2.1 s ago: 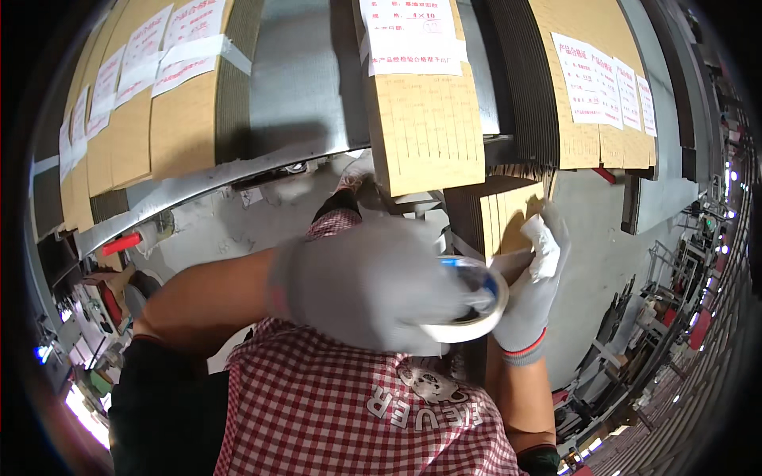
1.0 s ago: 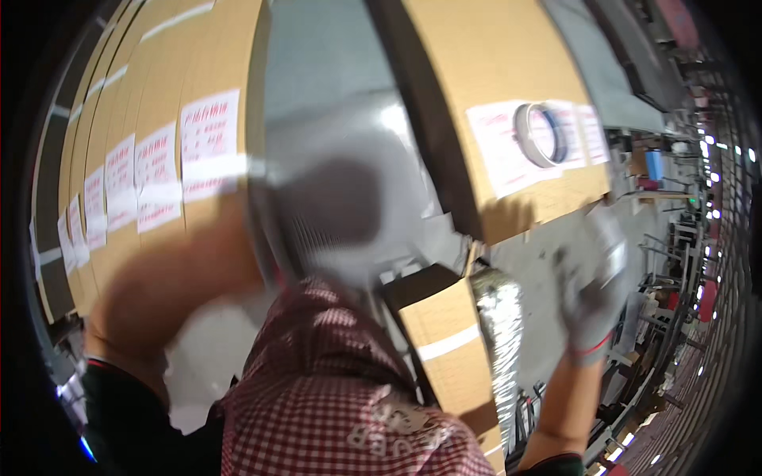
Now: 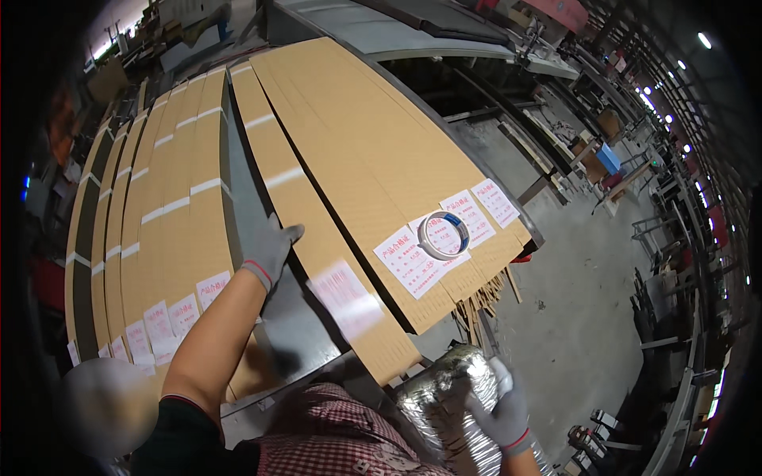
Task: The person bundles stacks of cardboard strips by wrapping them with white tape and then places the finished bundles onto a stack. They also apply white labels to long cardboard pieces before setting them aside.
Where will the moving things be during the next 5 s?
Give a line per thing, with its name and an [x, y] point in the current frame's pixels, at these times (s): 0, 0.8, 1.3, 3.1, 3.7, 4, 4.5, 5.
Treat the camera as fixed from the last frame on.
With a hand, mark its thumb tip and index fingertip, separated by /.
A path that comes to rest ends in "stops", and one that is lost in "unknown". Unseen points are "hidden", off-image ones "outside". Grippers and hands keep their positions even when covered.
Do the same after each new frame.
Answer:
white tape roll: [443, 236] [431, 230] [396, 312] [454, 407] [465, 410] [494, 395] [502, 360] hidden
bundle of cardboard strips: [345, 184] [345, 184] [358, 206] [404, 284] [402, 263] [404, 273] [404, 273] [420, 312]
white label with red print: [407, 263] [407, 263] [402, 253] [458, 343] [457, 341] [451, 326] [451, 326] [436, 344]
white label with red print: [438, 242] [438, 242] [438, 242] [438, 242] [429, 221] [432, 230] stops
left hand: [301, 222]/[292, 209] [425, 212]/[416, 205] [394, 285]/[406, 269] [447, 382]/[442, 375] [464, 386]/[460, 377] [471, 374]/[455, 367] [422, 423]/[413, 424] [406, 376]/[401, 373]
right hand: [468, 401]/[495, 362] [484, 347]/[493, 312] [442, 308]/[418, 299] [499, 401]/[490, 391] [434, 245]/[434, 219] [527, 390]/[501, 383] [521, 376]/[516, 366] [446, 368]/[447, 318]

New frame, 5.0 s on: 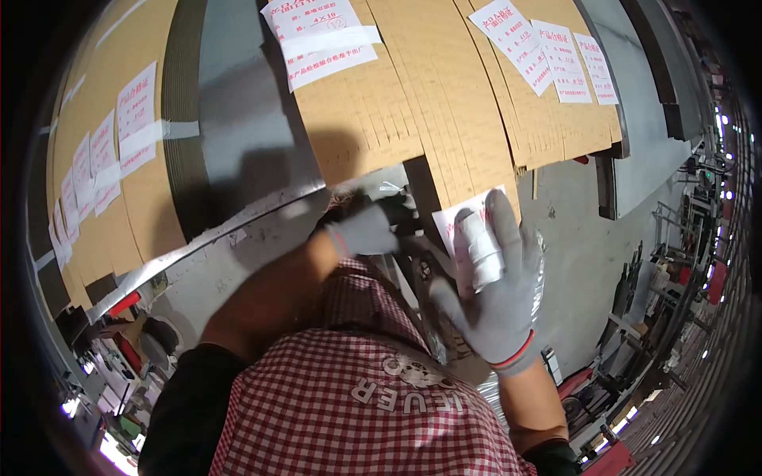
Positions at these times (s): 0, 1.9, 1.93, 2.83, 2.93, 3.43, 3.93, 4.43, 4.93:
white tape roll: hidden [479, 292] [502, 276] hidden hidden hidden hidden hidden [531, 268]
bundle of cardboard strips: [464, 167] [471, 134] [458, 121] [462, 218] [469, 225] [481, 226] [480, 223] [472, 224] [486, 252]
left hand: [398, 249]/[392, 242] [472, 297]/[473, 264] [513, 272]/[513, 239] [417, 249]/[418, 213] [432, 260]/[427, 228] [437, 278]/[453, 245] [428, 257]/[434, 247] [435, 255]/[422, 242] [540, 266]/[567, 225]
right hand: [465, 272]/[500, 194] [485, 257]/[510, 224] [494, 251]/[509, 225] [460, 295]/[496, 228] [470, 292]/[504, 230] [477, 293]/[514, 226] [469, 289]/[499, 226] [467, 288]/[502, 225] [548, 262]/[545, 240]

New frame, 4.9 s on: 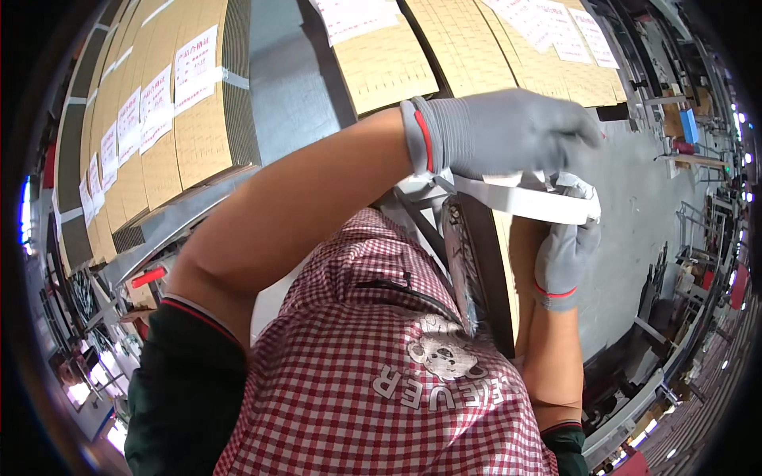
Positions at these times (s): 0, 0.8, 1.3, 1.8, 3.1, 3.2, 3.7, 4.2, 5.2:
white tape roll: [550, 200] [556, 171] [552, 178] [451, 217] [573, 208] [575, 200] [529, 253] [555, 229] [580, 206]
bundle of cardboard strips: [371, 48] [371, 48] [371, 48] [371, 48] outside outside [446, 15] stops
bundle of cardboard strips: [506, 232] [506, 232] [506, 232] [493, 142] [500, 254] [500, 254] [500, 254] [510, 258] [521, 280]
left hand: [556, 185]/[577, 156] [528, 273]/[541, 264] [440, 213]/[435, 210] [438, 267]/[415, 237] [405, 3]/outside outside [472, 321]/[454, 302] [457, 213]/[471, 198] [547, 227]/[531, 206]
right hand: [566, 197]/[561, 178] [556, 185]/[547, 173] [542, 185]/[533, 180] [478, 204]/[515, 163] [562, 227]/[562, 215] [572, 223]/[571, 206] [530, 325]/[511, 310] [534, 178]/[531, 143] [606, 203]/[597, 181]

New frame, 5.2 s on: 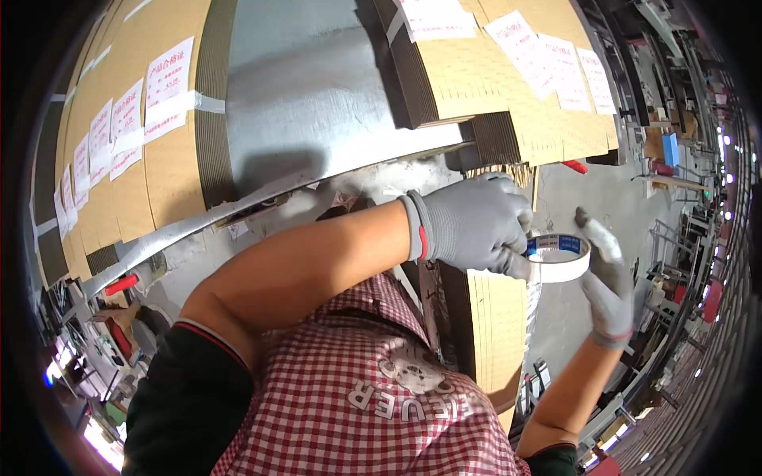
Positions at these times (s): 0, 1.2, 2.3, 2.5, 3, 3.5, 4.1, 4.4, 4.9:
white tape roll: [555, 257] [571, 80] stops
bundle of cardboard strips: [491, 327] [480, 309] [348, 473] [339, 419] [321, 420] [339, 426] [444, 372] [358, 222] outside
white label with red print: hidden hidden hidden hidden hidden hidden hidden [412, 419] [218, 22]
left hand: [520, 280]/[505, 253] [469, 257]/[449, 201] outside/[400, 451] [328, 433]/[341, 401] [322, 444]/[334, 408] outside/[406, 466] [425, 433]/[452, 400] [369, 308]/[375, 234] [353, 97]/[365, 61]
right hand: [581, 259]/[574, 231] [521, 277]/[551, 222] [386, 429]/[425, 406] [373, 395]/[402, 379] [361, 388]/[390, 372] [365, 379]/[393, 361] [431, 420]/[448, 412] [427, 415]/[452, 402] [544, 306]/[547, 284]

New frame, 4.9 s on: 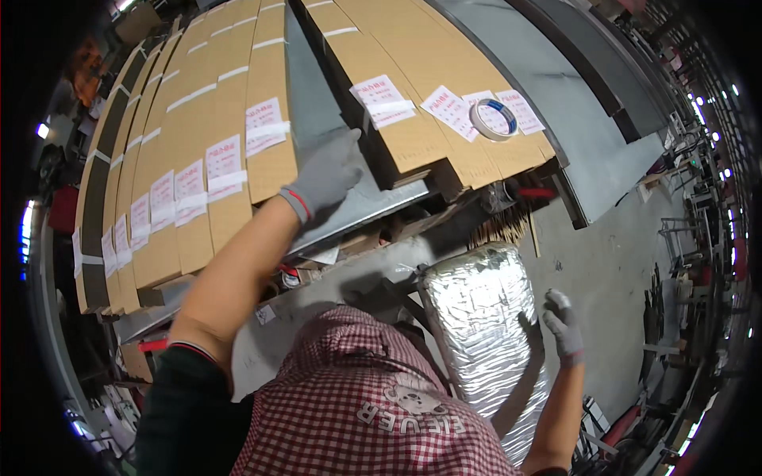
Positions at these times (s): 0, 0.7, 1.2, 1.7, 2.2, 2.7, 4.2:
white tape roll: [493, 119] [493, 115] [417, 156] [442, 157] [432, 151] [421, 146] [496, 282]
bundle of cardboard strips: [423, 71] [423, 71] [423, 80] [420, 86] [416, 78] [411, 77] [468, 145]
white label with red print: [450, 112] [450, 112] [453, 133] [456, 127] [450, 127] [443, 125] [500, 213]
left hand: [355, 172]/[359, 148] [484, 101]/[472, 95] [416, 149]/[439, 139] [455, 150]/[444, 150] [443, 146]/[437, 146] [432, 145]/[430, 143] [501, 254]/[515, 240]
right hand: [546, 316]/[546, 299] [538, 279]/[543, 262] [503, 211]/[479, 206] [493, 206]/[457, 187] [483, 201]/[457, 184] [479, 201]/[451, 186] [572, 301]/[541, 293]

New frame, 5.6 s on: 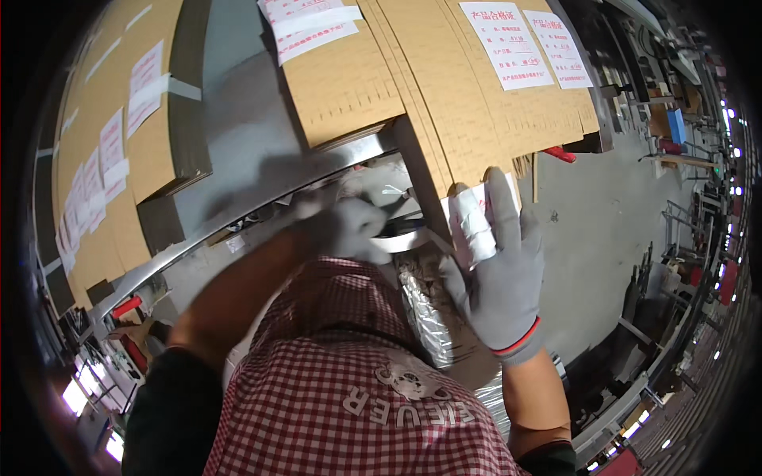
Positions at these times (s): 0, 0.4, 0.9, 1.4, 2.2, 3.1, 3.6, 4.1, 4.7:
white tape roll: hidden [542, 253] [560, 270] [584, 225] [589, 256] [553, 256] [554, 210] [554, 224] [553, 248]
bundle of cardboard strips: [452, 137] [447, 112] [447, 112] [439, 113] [473, 208] stops
white label with red print: [482, 214] [484, 280] [484, 280] [489, 266] [514, 411] hidden hidden hidden hidden
left hand: [396, 253]/[381, 242] [521, 252]/[513, 216] [529, 241]/[521, 214] [491, 276]/[523, 210] [357, 326]/[356, 318] [520, 288]/[501, 243] [507, 348]/[519, 332] [439, 240]/[444, 230] [512, 278]/[502, 239]
right hand: [452, 260]/[465, 197] [556, 246]/[559, 219] [577, 256]/[571, 245] [540, 243]/[547, 238] [580, 292]/[574, 254] [608, 265]/[589, 231] [561, 234]/[550, 213] [508, 214]/[500, 208] [562, 235]/[551, 214]

